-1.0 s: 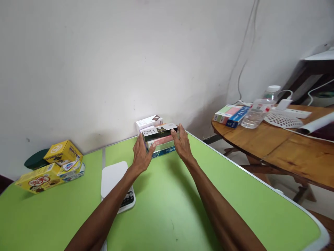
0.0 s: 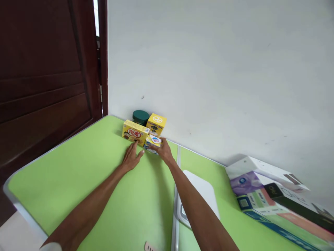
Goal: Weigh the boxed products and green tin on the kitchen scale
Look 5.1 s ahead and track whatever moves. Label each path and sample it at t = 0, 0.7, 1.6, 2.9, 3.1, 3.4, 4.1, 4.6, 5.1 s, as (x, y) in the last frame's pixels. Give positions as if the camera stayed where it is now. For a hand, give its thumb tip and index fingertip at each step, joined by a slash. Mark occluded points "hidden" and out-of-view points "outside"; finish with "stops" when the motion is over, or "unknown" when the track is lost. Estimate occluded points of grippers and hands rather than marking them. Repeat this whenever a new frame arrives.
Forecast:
yellow and white soap pack: (153, 144) (146, 167) (212, 192) (213, 194) (213, 194) (210, 192) outside outside outside
left hand: (143, 151)/(139, 141) (145, 178)/(144, 161) (204, 203)/(198, 179) (186, 194)/(174, 170) (200, 202)/(187, 168) (198, 199)/(195, 176) outside/(308, 250) outside/(307, 240) (170, 168)/(163, 151)
right hand: (149, 145)/(157, 139) (147, 180)/(151, 166) (213, 209)/(216, 190) (242, 227)/(236, 215) (225, 215)/(227, 194) (211, 205)/(215, 190) outside outside (245, 219)/(238, 208)

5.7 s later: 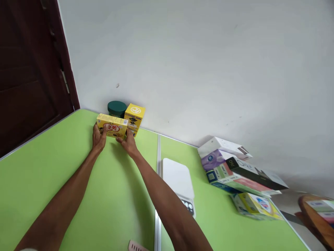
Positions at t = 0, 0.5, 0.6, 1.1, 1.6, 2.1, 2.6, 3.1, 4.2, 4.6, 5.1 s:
long yellow snack box: (112, 126) (112, 142) (126, 142) (189, 175) (184, 175) (184, 175) (240, 197) (236, 193) stops
yellow cube box: (134, 119) (134, 119) (134, 119) (134, 119) (134, 119) (134, 119) (134, 119) (134, 119) (134, 119) (134, 120) (131, 141)
left hand: (107, 124)/(101, 122) (110, 149)/(105, 145) (123, 157)/(117, 146) (188, 192)/(176, 172) (156, 167)/(150, 155) (168, 175)/(156, 156) (231, 208)/(219, 187) (219, 197)/(220, 188) (128, 139)/(119, 129) (131, 135)/(122, 125) (129, 154)/(122, 148)
right hand: (116, 138)/(121, 127) (120, 160)/(133, 140) (135, 164)/(149, 142) (202, 196)/(206, 179) (233, 199)/(210, 185) (222, 205)/(214, 187) (284, 227)/(268, 205) (256, 219)/(268, 209) (140, 137)/(150, 125) (131, 125)/(139, 116) (131, 152)/(139, 133)

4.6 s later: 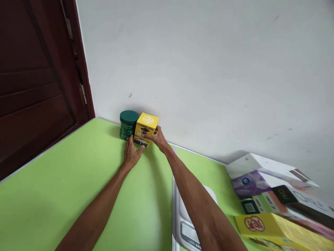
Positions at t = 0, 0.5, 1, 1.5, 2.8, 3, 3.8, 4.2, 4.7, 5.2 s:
yellow cube box: (146, 130) (142, 154) (228, 202) (231, 205) (240, 210) (274, 235) outside outside stops
left hand: (143, 146)/(133, 134) (139, 167)/(132, 160) (204, 214)/(196, 198) (184, 200)/(178, 186) (241, 238)/(225, 187) outside/(252, 208) outside unknown
right hand: (142, 135)/(151, 125) (141, 167)/(150, 144) (233, 234)/(234, 190) outside/(251, 210) outside/(279, 229) outside outside unknown

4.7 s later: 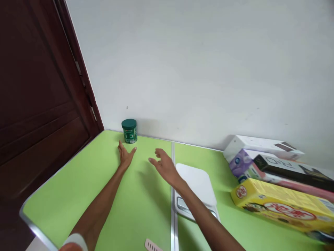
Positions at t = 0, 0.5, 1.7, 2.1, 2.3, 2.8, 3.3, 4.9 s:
round green tin: (129, 131) (131, 129) (201, 166) (200, 169) (200, 170) (200, 170) (203, 172) outside
left hand: (136, 148)/(122, 140) (136, 136)/(128, 130) (209, 188)/(191, 170) (206, 195)/(186, 164) (186, 186)/(170, 161) (183, 181)/(168, 158) (218, 190)/(196, 159) unknown
right hand: (150, 157)/(153, 149) (132, 137)/(137, 132) (197, 184)/(206, 173) (202, 192)/(214, 173) (224, 202)/(225, 186) (226, 202)/(220, 189) (207, 195)/(223, 175) unknown

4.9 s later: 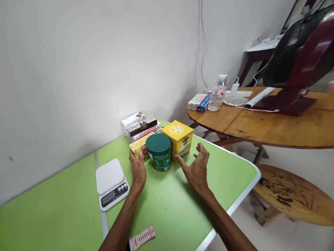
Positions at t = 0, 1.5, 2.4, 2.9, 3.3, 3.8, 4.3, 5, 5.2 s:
yellow cube box: (178, 138) (202, 192) (102, 169) (102, 169) (100, 169) (56, 183) (48, 178) (45, 176) (45, 176)
right hand: (177, 155)/(197, 142) (204, 220)/(206, 209) (108, 180)/(114, 165) (128, 170)/(130, 164) (113, 175)/(114, 167) (59, 190)/(62, 183) (57, 185)/(59, 173) (96, 200)/(89, 191) (163, 169)/(162, 167)

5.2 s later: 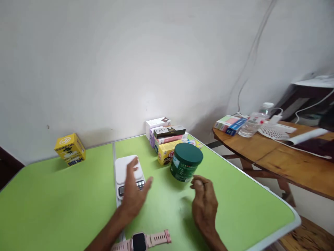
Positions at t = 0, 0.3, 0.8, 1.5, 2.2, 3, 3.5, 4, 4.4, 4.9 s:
round green tin: (186, 162) (184, 160) (162, 157) (125, 157) (127, 158) (102, 146) (91, 145) (90, 145) stops
left hand: (150, 176)/(138, 158) (194, 173)/(174, 152) (172, 173)/(155, 153) (131, 169)/(120, 154) (109, 171)/(106, 165) (83, 162)/(64, 162) (86, 156)/(63, 156) (84, 158)/(63, 156) (79, 166)/(55, 168) (158, 166)/(142, 153)
right hand: (195, 179)/(190, 176) (207, 160)/(191, 156) (180, 164)/(172, 155) (137, 159)/(133, 153) (145, 164)/(148, 157) (94, 155)/(104, 143) (85, 152)/(96, 143) (83, 152)/(95, 139) (126, 169)/(128, 154) (190, 156)/(191, 151)

